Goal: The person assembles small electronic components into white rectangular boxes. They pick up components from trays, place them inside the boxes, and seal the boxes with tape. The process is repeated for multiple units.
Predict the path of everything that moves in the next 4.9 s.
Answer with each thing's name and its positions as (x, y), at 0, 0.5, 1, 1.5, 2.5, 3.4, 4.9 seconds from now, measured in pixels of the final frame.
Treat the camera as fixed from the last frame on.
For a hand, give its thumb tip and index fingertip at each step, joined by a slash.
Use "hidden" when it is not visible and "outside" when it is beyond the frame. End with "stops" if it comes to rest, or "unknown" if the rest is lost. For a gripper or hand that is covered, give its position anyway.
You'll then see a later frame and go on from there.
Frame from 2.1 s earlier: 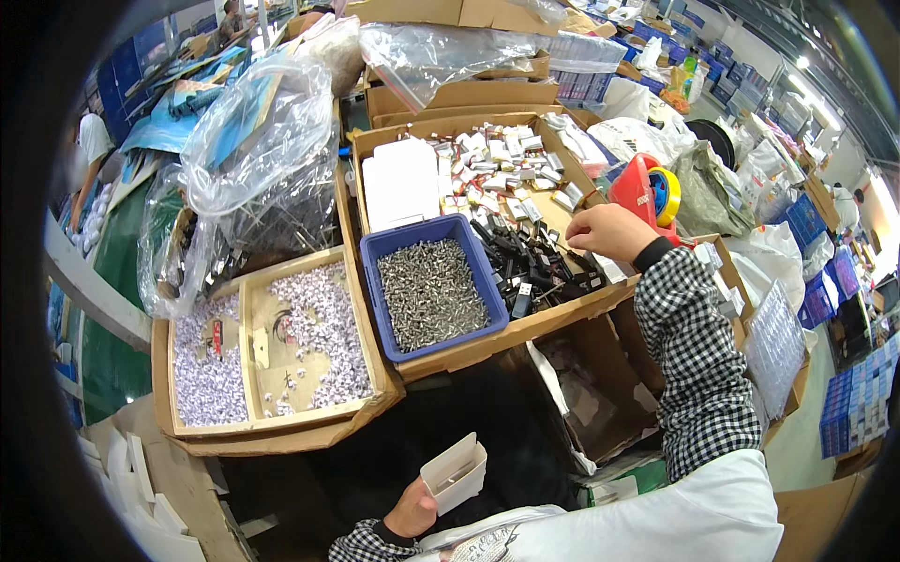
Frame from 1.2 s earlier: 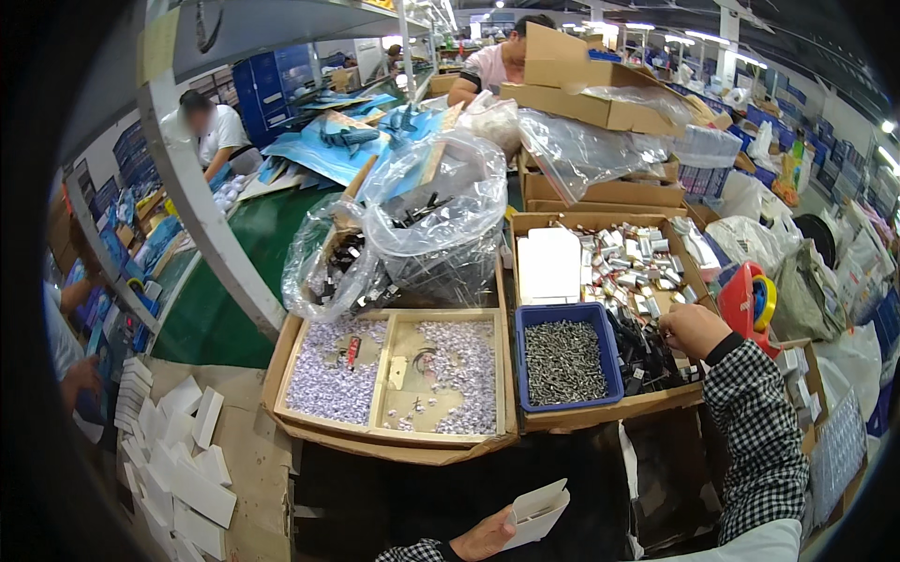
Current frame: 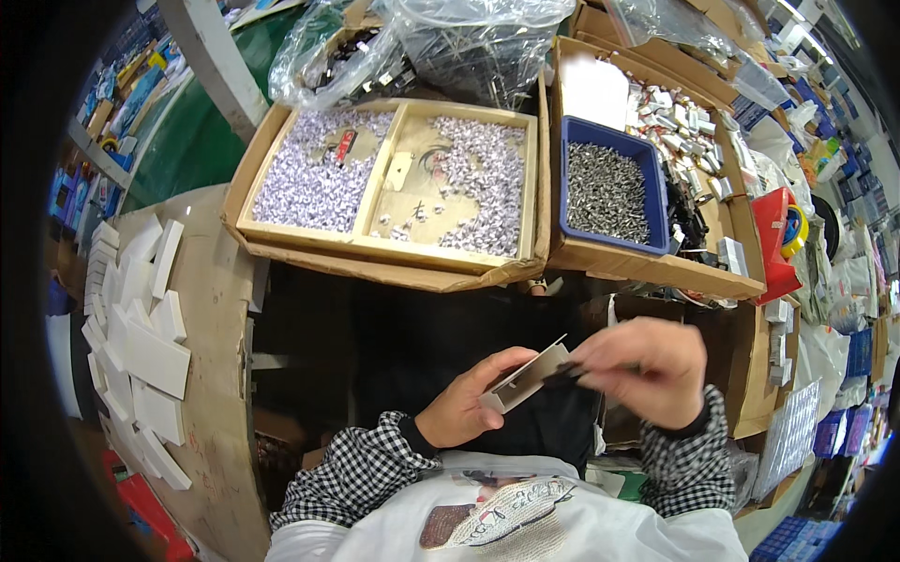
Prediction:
small white cardboard box: (525, 381) (520, 383) (500, 360) (484, 350) (490, 343) (431, 344) (453, 366)
left hand: (494, 422)/(530, 352) (509, 439)/(525, 350) (476, 404)/(503, 340) (457, 386)/(489, 330) (452, 376)/(495, 326) (383, 391)/(452, 314) (397, 386)/(482, 337)
right hand: (584, 377)/(590, 351) (527, 391)/(534, 372) (616, 230)/(617, 215) (613, 194)/(616, 191) (497, 191)/(491, 182) (383, 143)/(375, 140) (499, 349)/(478, 325)

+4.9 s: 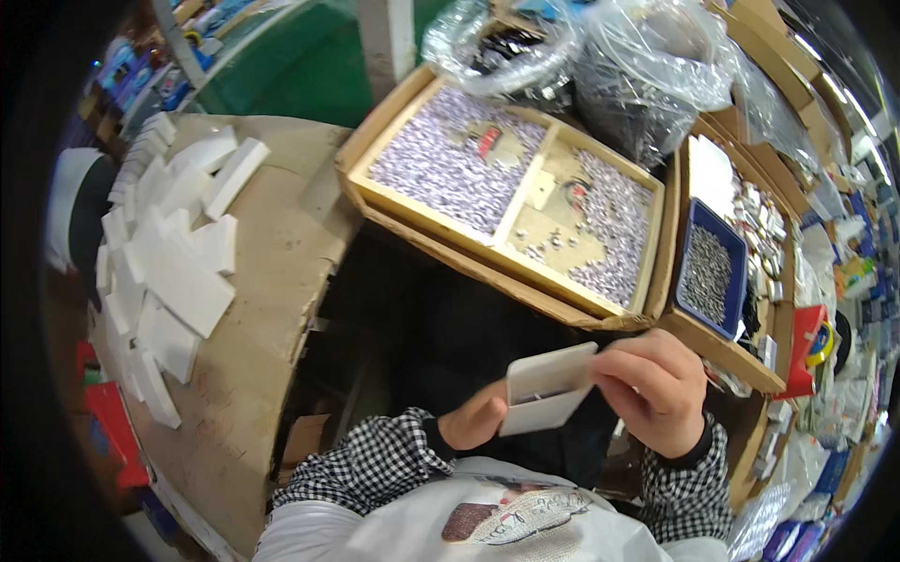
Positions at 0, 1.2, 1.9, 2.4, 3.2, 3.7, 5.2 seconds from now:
small white cardboard box: (546, 391) (569, 419) (567, 442) (569, 457) (578, 461) (567, 453) (560, 451)
left hand: (490, 398)/(557, 366) (569, 394)/(585, 388) (574, 413)/(572, 413) (586, 434)/(594, 416) (573, 459)/(593, 434) (547, 446)/(566, 429) (539, 437)/(552, 418)
right hand: (599, 387)/(599, 363) (597, 413)/(593, 395) (604, 436)/(602, 426) (597, 439)/(597, 418) (594, 453)/(597, 438) (582, 457)/(590, 434) (817, 372)/(807, 371)

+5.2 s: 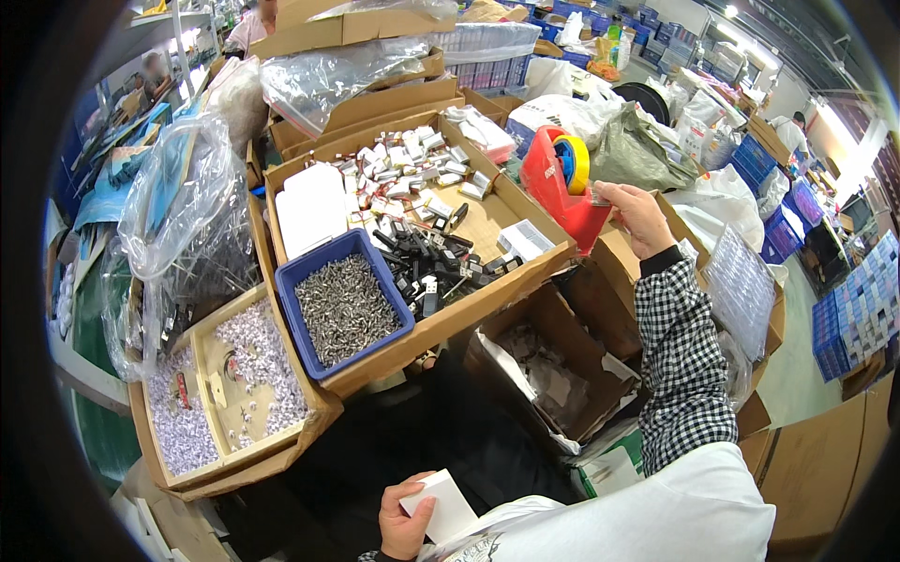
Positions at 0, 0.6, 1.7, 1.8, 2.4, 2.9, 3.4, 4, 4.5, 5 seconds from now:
small white cardboard box: (442, 507) (438, 509) (438, 498) (438, 499) (454, 480) (276, 515) hidden hidden hidden hidden
small white cardboard box: (312, 208) (312, 208) (312, 208) (312, 208) (312, 208) (312, 208) (312, 208) (325, 209) (334, 186) (337, 456)
left hand: (433, 502)/(419, 486) (430, 506)/(416, 488) (428, 509)/(397, 479) (429, 509)/(398, 478) (430, 495)/(429, 487) (237, 524)/(221, 505) unknown
right hand: (600, 180)/(592, 190) (612, 215)/(603, 221) (433, 483)/(426, 462) (432, 484)/(426, 463) (441, 498)/(437, 483) (405, 485)/(388, 471) (393, 495)/(383, 491) (333, 203)/(366, 193) (348, 165)/(362, 175) (365, 409)/(368, 417)

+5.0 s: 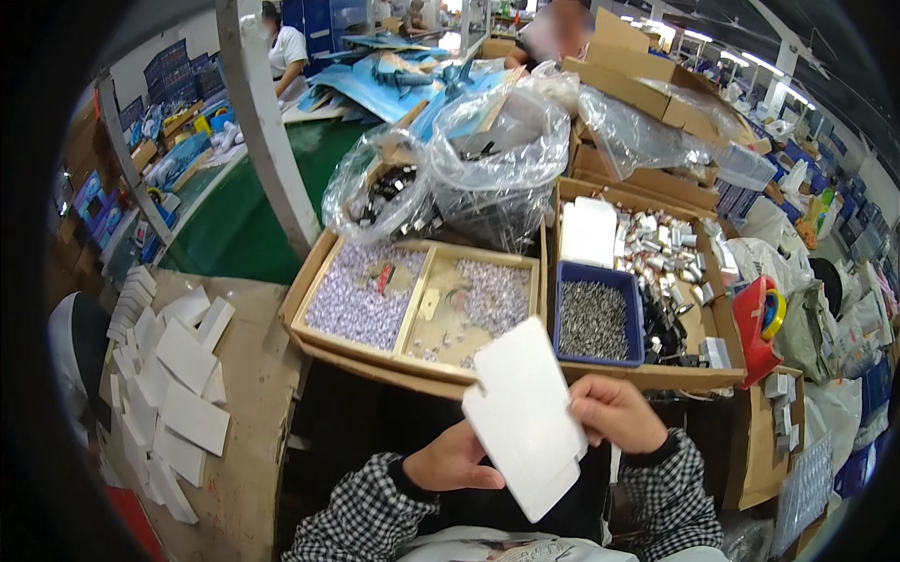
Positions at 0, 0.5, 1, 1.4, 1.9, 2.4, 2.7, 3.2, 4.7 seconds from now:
small white cardboard box: (525, 417) (545, 456) (537, 451) (544, 463) (530, 483) (532, 489) (532, 492) (534, 497) (530, 490)
left hand: (496, 485)/(527, 395) (525, 497)/(526, 416) (527, 485)/(512, 426) (524, 469)/(516, 435) (509, 490)/(512, 453) (517, 481)/(520, 463) (518, 473)/(525, 455) (526, 482)/(530, 465) (524, 489)/(525, 451)
right hand: (574, 397)/(565, 405) (572, 469)/(564, 431) (568, 465)/(563, 430) (564, 466)/(565, 435) (551, 486)/(555, 463) (559, 484)/(559, 465) (559, 483)/(556, 455) (561, 485)/(555, 470) (547, 478)/(546, 455)

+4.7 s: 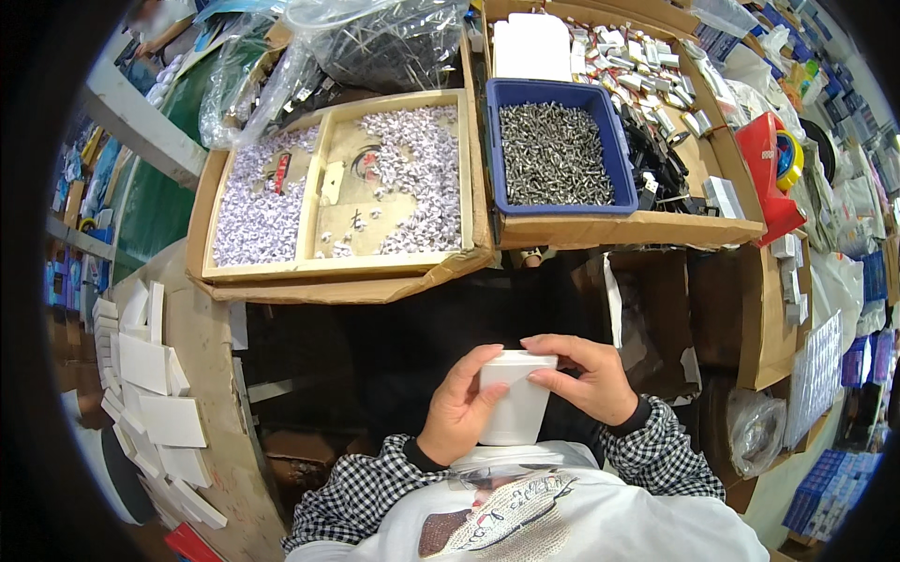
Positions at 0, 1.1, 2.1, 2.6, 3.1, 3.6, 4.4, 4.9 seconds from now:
small white cardboard box: (515, 396) (504, 390) (500, 393) (500, 391) (503, 392) (504, 387) (495, 389) (552, 401)
left hand: (508, 393)/(499, 345) (492, 372)/(489, 346) (487, 370)/(481, 346) (486, 365)/(477, 338) (500, 381)/(497, 355) (501, 390)/(500, 345) (507, 378)/(491, 345) (522, 434)/(555, 362)
right hand: (532, 378)/(526, 346) (700, 269)/(699, 259) (813, 219)/(799, 221) (769, 245)/(759, 242) (543, 362)/(529, 342) (529, 368)/(529, 338) (500, 399)/(505, 365) (564, 368)/(554, 351)

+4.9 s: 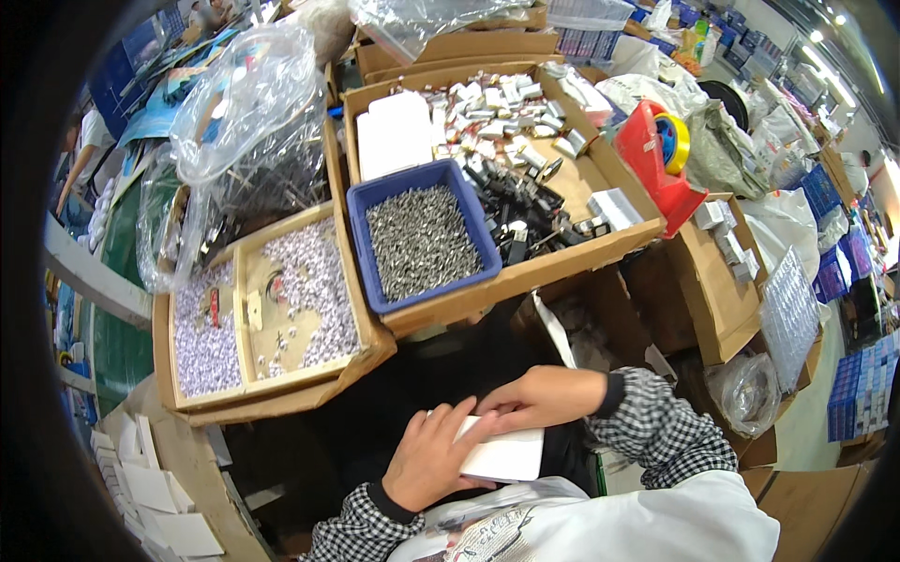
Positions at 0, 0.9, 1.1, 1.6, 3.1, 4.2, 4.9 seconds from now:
small white cardboard box: (501, 450) (471, 427) (465, 425) (460, 421) (462, 450) (455, 433) (450, 437)
folded paper leaflet: (616, 209) (623, 198) (608, 179) (535, 164) (455, 418) hidden hidden
left hand: (487, 484)/(490, 416) (490, 473)/(470, 399) (486, 471)/(467, 399) (480, 466)/(460, 397) (416, 431)/(492, 424) (432, 451)/(481, 412) (432, 456)/(473, 414)
right hand: (499, 420)/(490, 405) (630, 185)/(629, 173) (610, 167)/(596, 147) (523, 164)/(505, 153) (457, 431)/(446, 408) (551, 194)/(539, 188) (576, 178)/(548, 176)

